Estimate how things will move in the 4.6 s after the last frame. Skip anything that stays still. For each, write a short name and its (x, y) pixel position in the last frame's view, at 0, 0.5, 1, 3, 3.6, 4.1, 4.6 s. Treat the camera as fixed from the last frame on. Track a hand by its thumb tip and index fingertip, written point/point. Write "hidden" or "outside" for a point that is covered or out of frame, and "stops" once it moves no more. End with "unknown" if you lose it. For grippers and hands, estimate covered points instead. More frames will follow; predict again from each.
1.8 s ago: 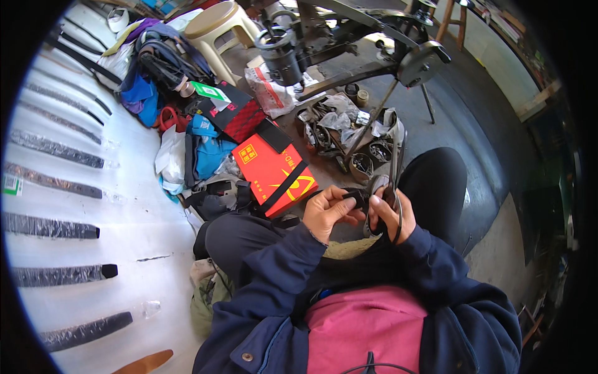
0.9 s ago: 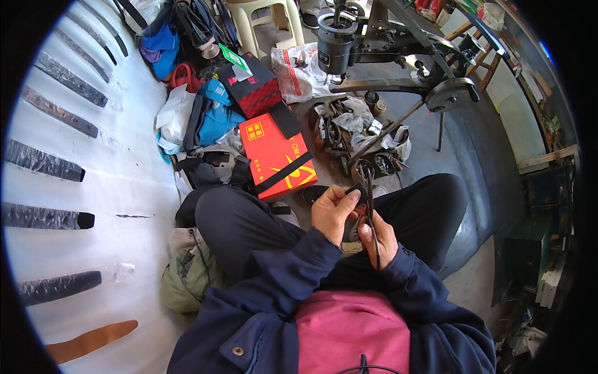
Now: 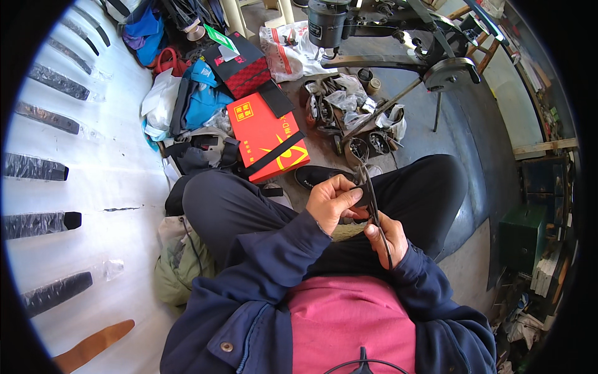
black-handled metal scissors: (374, 209) (372, 216) (366, 228) (288, 160) (271, 151) stops
small black patch: (362, 195) (358, 205) (351, 212) (365, 144) (343, 116) (347, 130) (349, 128)
black shoe with white lettering and tan sole: (320, 176) (320, 176) (320, 176) hidden hidden hidden (300, 178)
left hand: (358, 192)/(356, 193) (355, 202)/(354, 200) (347, 209)/(346, 207) (365, 145)/(364, 138) (330, 113)/(332, 95) (343, 127)/(351, 114) (329, 193)/(328, 186)
right hand: (366, 225)/(361, 221) (364, 233)/(370, 238) (357, 244)/(367, 248) (294, 180)/(300, 165) (349, 133)/(346, 118) (360, 139)/(357, 126) (355, 133)/(359, 129)

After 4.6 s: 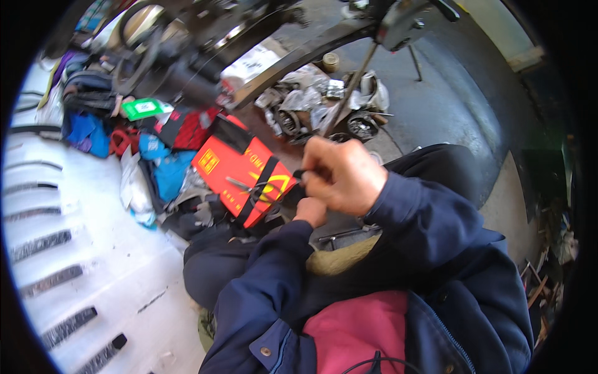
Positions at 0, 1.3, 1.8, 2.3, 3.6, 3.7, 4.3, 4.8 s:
small black patch: (300, 175) hidden (306, 167) (314, 141) hidden hidden hidden hidden
black shoe with white lettering and tan sole: (295, 198) (306, 176) (291, 167) (264, 163) (284, 159) (288, 161) (286, 167) (273, 174)
left hand: (331, 202)/(327, 194) (215, 171)/(199, 154) (281, 175)/(252, 139) (240, 170)/(226, 146) (259, 166)/(248, 137) (263, 163)/(258, 138) (253, 166)/(255, 144) (237, 174)/(237, 151)
right hand: (310, 177)/(314, 168) (316, 171)/(315, 167) (312, 167)/(312, 162) (321, 133)/(326, 136) (310, 170)/(306, 169) (310, 174)/(298, 169) (295, 174)/(274, 155) (281, 178)/(257, 164)

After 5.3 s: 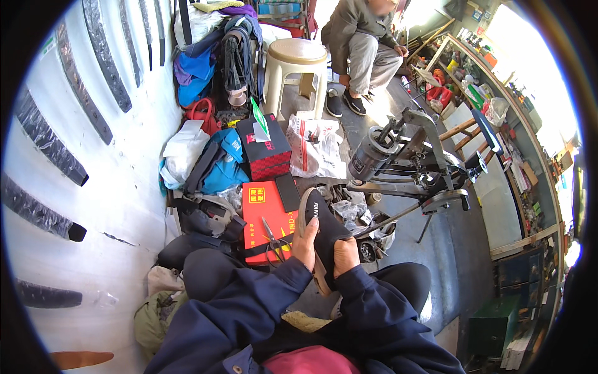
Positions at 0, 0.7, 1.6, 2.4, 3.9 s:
black shoe with white lettering and tan sole: (324, 237) (332, 237) (334, 238) (337, 244) (337, 245)
left hand: (316, 218)/(309, 201) (322, 220)/(322, 204) (337, 225)/(322, 186) (332, 225)/(324, 195) (331, 227)/(324, 201)
right hand: (327, 239)/(325, 218) (348, 237)/(335, 221) (359, 237)/(341, 221) (360, 235)/(341, 221) (349, 236)/(335, 221)

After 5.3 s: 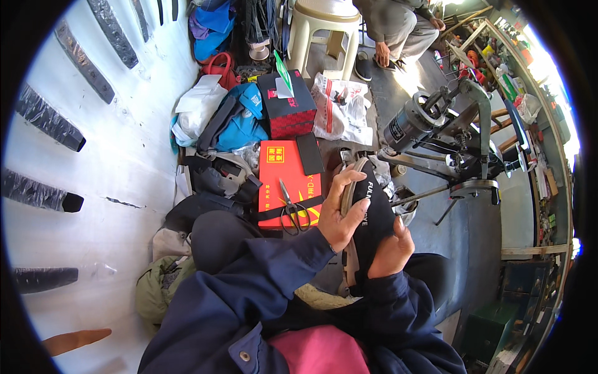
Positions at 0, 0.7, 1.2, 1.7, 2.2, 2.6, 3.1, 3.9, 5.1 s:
left hand: (365, 202)/(362, 177) (364, 204)/(364, 186) (362, 202)/(364, 186) (356, 194)/(362, 186) (359, 197)/(364, 192) (360, 201)/(361, 189) (359, 199)/(360, 185) (361, 202)/(361, 186) (360, 197)/(364, 182)
right hand: (400, 220)/(382, 200) (398, 225)/(379, 201) (397, 229)/(377, 201) (397, 229)/(379, 204) (388, 234)/(376, 203) (388, 227)/(371, 199) (390, 224)/(372, 195) (376, 216)/(367, 195) (379, 214)/(368, 200)

